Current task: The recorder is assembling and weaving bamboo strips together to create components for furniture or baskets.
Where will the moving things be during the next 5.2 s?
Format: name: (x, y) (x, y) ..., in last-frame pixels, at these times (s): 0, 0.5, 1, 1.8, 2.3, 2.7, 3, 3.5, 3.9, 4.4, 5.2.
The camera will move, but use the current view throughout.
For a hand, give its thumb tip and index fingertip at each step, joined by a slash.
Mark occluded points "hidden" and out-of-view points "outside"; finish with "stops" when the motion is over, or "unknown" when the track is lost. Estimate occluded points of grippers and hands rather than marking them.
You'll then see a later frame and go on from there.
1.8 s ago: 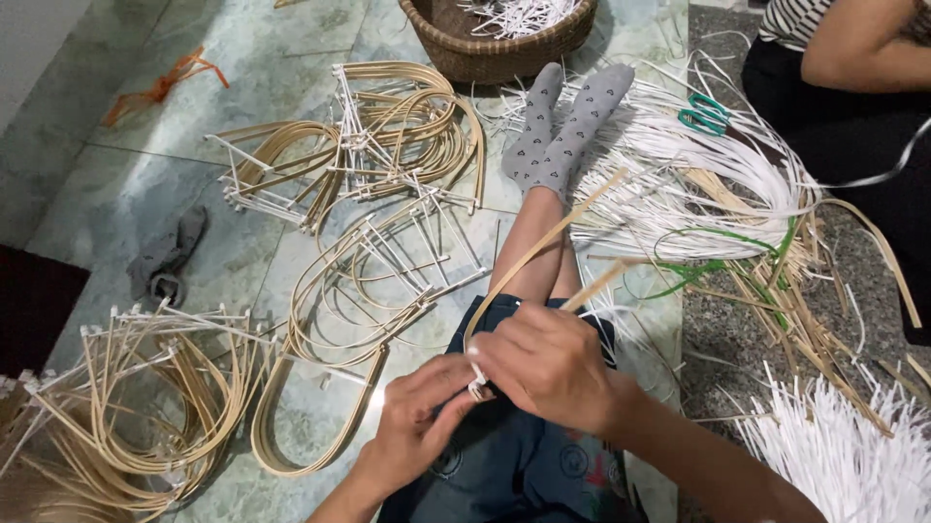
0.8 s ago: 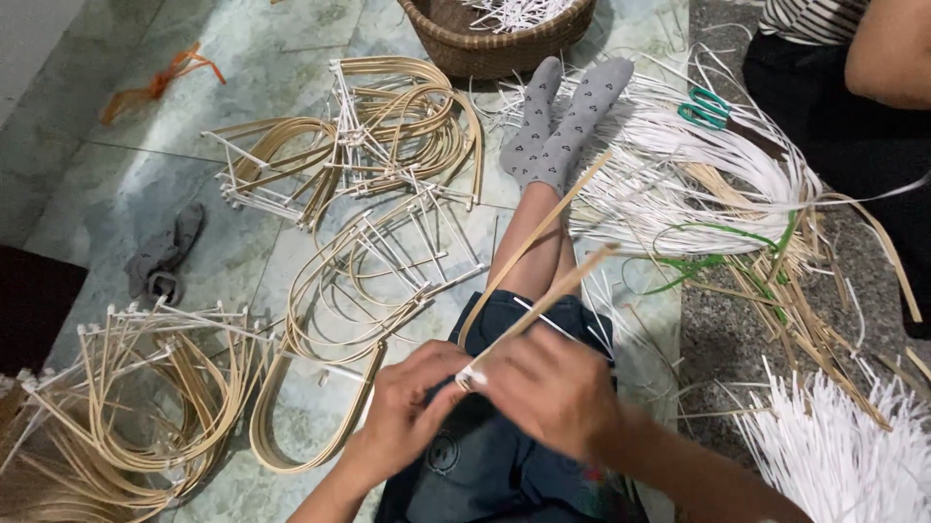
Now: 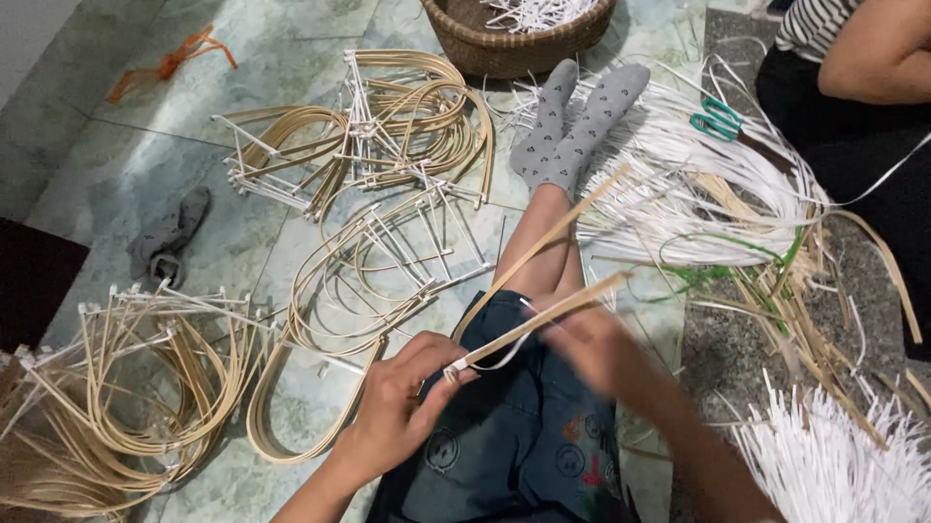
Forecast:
bent bamboo strip frame: (509, 334) (486, 299) (489, 342) (519, 293) (583, 416) (589, 373) (590, 382) (577, 386) (587, 447) (588, 434) (530, 355)
white binding strip: (509, 353) (480, 367) (563, 297) (519, 345) (574, 345) (591, 417) (536, 370) (535, 374) (591, 369) (585, 358) (519, 410)
left hand: (461, 375)/(462, 355) (474, 388)/(479, 363) (445, 371)/(446, 348) (486, 326)/(499, 295) (523, 419)/(536, 402) (526, 381)/(540, 365) (532, 407)/(546, 395) (522, 412)/(533, 402) (531, 442)/(550, 421) (528, 432)/(548, 410) (491, 379)/(495, 359)
right hand: (558, 326)/(543, 313) (486, 352)/(487, 337) (685, 245)/(687, 239) (538, 387)/(525, 381) (620, 298)/(602, 294) (639, 454)/(624, 434) (586, 403)/(581, 419) (590, 404)/(579, 409) (628, 323)/(615, 330) (629, 317)/(615, 318) (531, 460)/(545, 497)

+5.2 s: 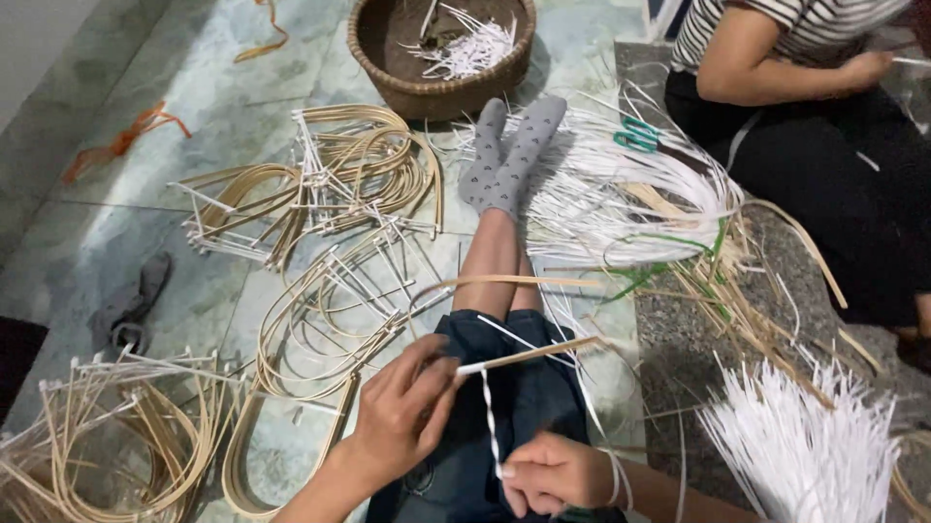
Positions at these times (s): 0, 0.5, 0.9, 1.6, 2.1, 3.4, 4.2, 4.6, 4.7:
bent bamboo strip frame: (487, 363) (458, 322) (360, 263) (517, 317) (550, 369) (550, 386) (525, 342) (512, 363) (467, 334)
white binding strip: (492, 421) (474, 395) (506, 382) (515, 380) (524, 367) (556, 363) (521, 414) (530, 321) (478, 394)
left hand: (454, 392)/(455, 370) (418, 373)/(432, 336) (308, 306)/(306, 289) (484, 349)/(499, 326) (511, 386)/(526, 358) (517, 403)/(526, 369) (484, 373)/(510, 333) (471, 381)/(485, 349) (434, 366)/(452, 325)
right hand: (508, 469)/(526, 504) (522, 456)/(526, 472) (788, 472)/(789, 447) (540, 415)/(524, 407) (567, 375)/(557, 385) (596, 357)/(587, 358) (558, 458)/(550, 466) (529, 371)/(527, 384) (505, 432)/(510, 451)

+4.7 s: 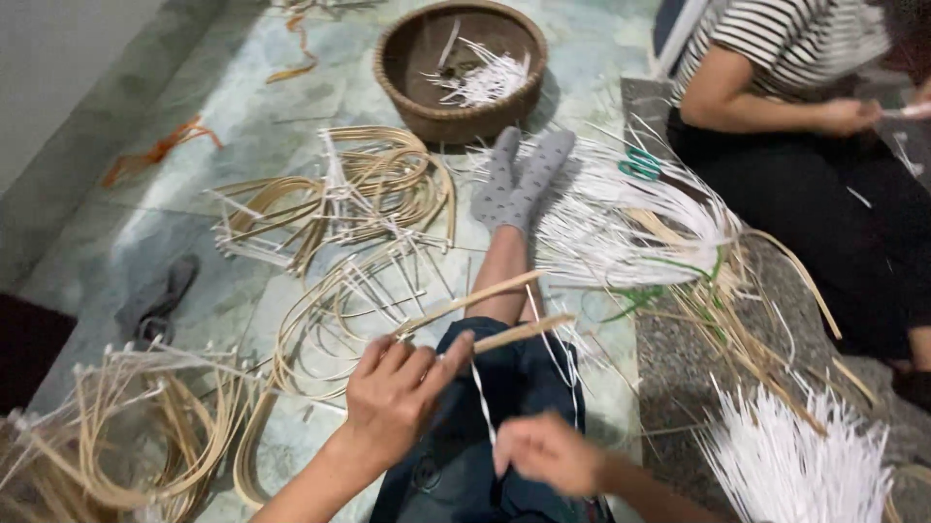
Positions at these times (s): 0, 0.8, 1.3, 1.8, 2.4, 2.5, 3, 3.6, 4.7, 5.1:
bent bamboo strip frame: (480, 341) (456, 367) (472, 363) (432, 333) (465, 344) (470, 366) (464, 370) (453, 376) (453, 362) (463, 374)
white binding strip: (483, 404) (488, 337) (475, 301) (546, 377) (470, 384) (473, 353) (467, 352) (472, 351) (469, 408) (476, 382)
left hand: (446, 371)/(467, 332) (447, 384)/(443, 367) (468, 372)/(457, 358) (417, 352)/(418, 336) (444, 373)/(451, 338) (462, 381)/(457, 362) (450, 389)/(446, 366) (444, 392)/(443, 371) (434, 393)/(447, 353) (443, 396)/(457, 361)
right hand: (507, 443)/(511, 462) (517, 302)/(516, 310) (483, 238)/(494, 239) (699, 427)/(692, 405) (497, 411)/(486, 397) (495, 349)/(490, 341) (484, 343)/(478, 347) (493, 334)/(486, 339) (492, 439)/(486, 448) (498, 387)/(492, 395)

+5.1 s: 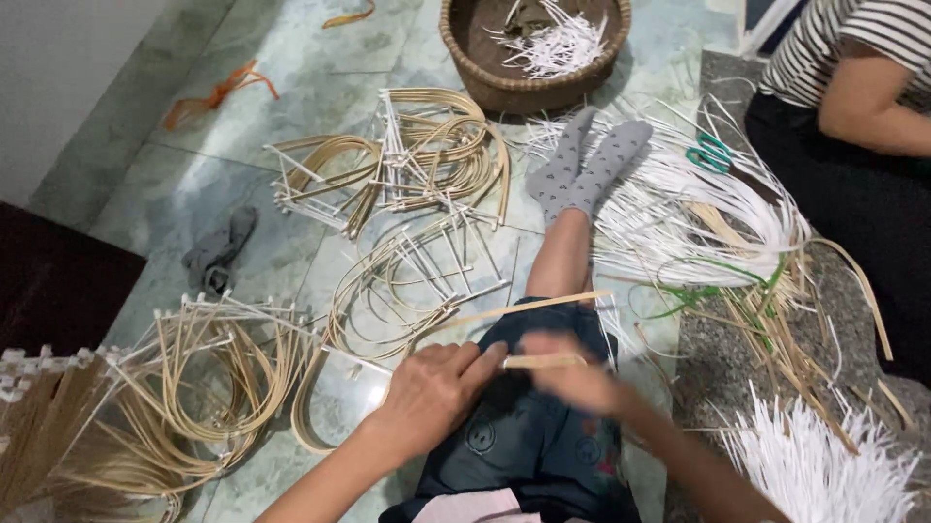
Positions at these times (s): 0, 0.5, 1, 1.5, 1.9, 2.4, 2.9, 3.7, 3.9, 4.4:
bent bamboo strip frame: (502, 360) (504, 360) (500, 362) (482, 340) (470, 330) (460, 323) stops
white binding strip: (506, 363) (511, 365) (509, 376) (504, 372) (538, 408) (516, 357) (523, 359) (520, 411) (529, 358) (525, 370)
left hand: (480, 380)/(497, 347) (480, 383)/(497, 352) (478, 385)/(492, 353) (484, 387)/(494, 359) (484, 368)/(488, 353) (507, 388)/(503, 373) (505, 400)/(510, 377) (485, 396)/(508, 357) (511, 400)/(514, 379) (506, 399)/(517, 372)
right hand: (529, 370)/(522, 377) (529, 385)/(522, 391) (532, 401)/(524, 400) (543, 375)/(535, 372) (603, 380)/(599, 364) (538, 348)/(534, 349) (544, 343)/(540, 352) (538, 443)/(539, 463) (547, 353)/(538, 354) (545, 368)/(539, 375)

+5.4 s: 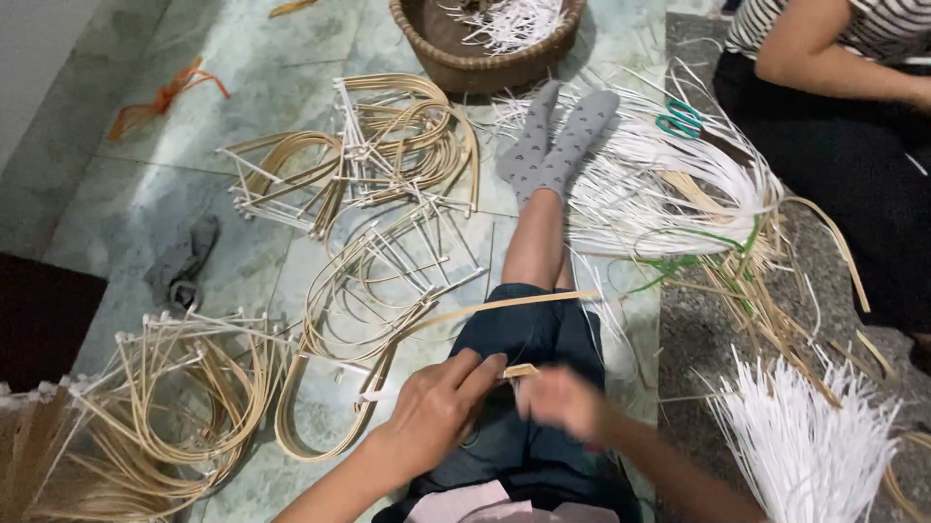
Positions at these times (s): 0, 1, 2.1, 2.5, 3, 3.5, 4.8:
white binding strip: (515, 386) (509, 396) (536, 350) (520, 419) (525, 425) (531, 413) (541, 391)
left hand: (483, 397)/(500, 362) (492, 381)/(505, 357) (520, 415)/(513, 393) (486, 398)/(505, 357) (487, 403)/(512, 362) (500, 407)/(519, 381) (523, 429)/(536, 409)
right hand: (532, 404)/(528, 410) (525, 434)/(513, 429) (554, 311)/(550, 324) (550, 459)/(540, 469) (548, 478)/(546, 488) (546, 420)/(544, 441) (558, 361)/(543, 392)

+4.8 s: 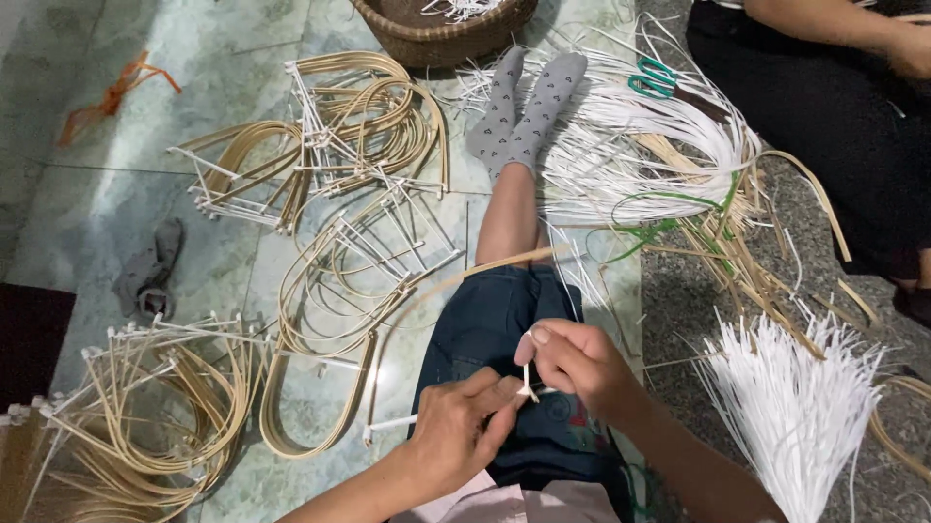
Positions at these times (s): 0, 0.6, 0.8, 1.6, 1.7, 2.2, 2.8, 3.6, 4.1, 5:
bent bamboo strip frame: (407, 308) (422, 333) (422, 331) (451, 455) (423, 452) (399, 378) (393, 386) (395, 394) (393, 398) (396, 407)
white binding strip: (527, 372) (566, 372) (560, 349) (558, 308) (558, 309) (563, 345) (555, 347) (559, 340) (571, 394) (565, 374)
left hand: (510, 411)/(522, 390) (529, 396)/(529, 396) (549, 393)/(545, 397) (499, 265)/(514, 251) (504, 285)/(523, 273) (489, 376)/(508, 362) (528, 423)/(501, 386) (498, 410)/(505, 402) (498, 424)/(516, 402) (485, 429)/(517, 398)
right hand: (542, 340)/(530, 372) (546, 409)/(538, 383) (561, 399)/(564, 382) (586, 360)/(590, 354) (571, 362)/(577, 356) (530, 375)/(534, 362) (517, 368)/(518, 365) (517, 380)/(519, 377) (520, 389)/(527, 381) (532, 424)/(525, 412)

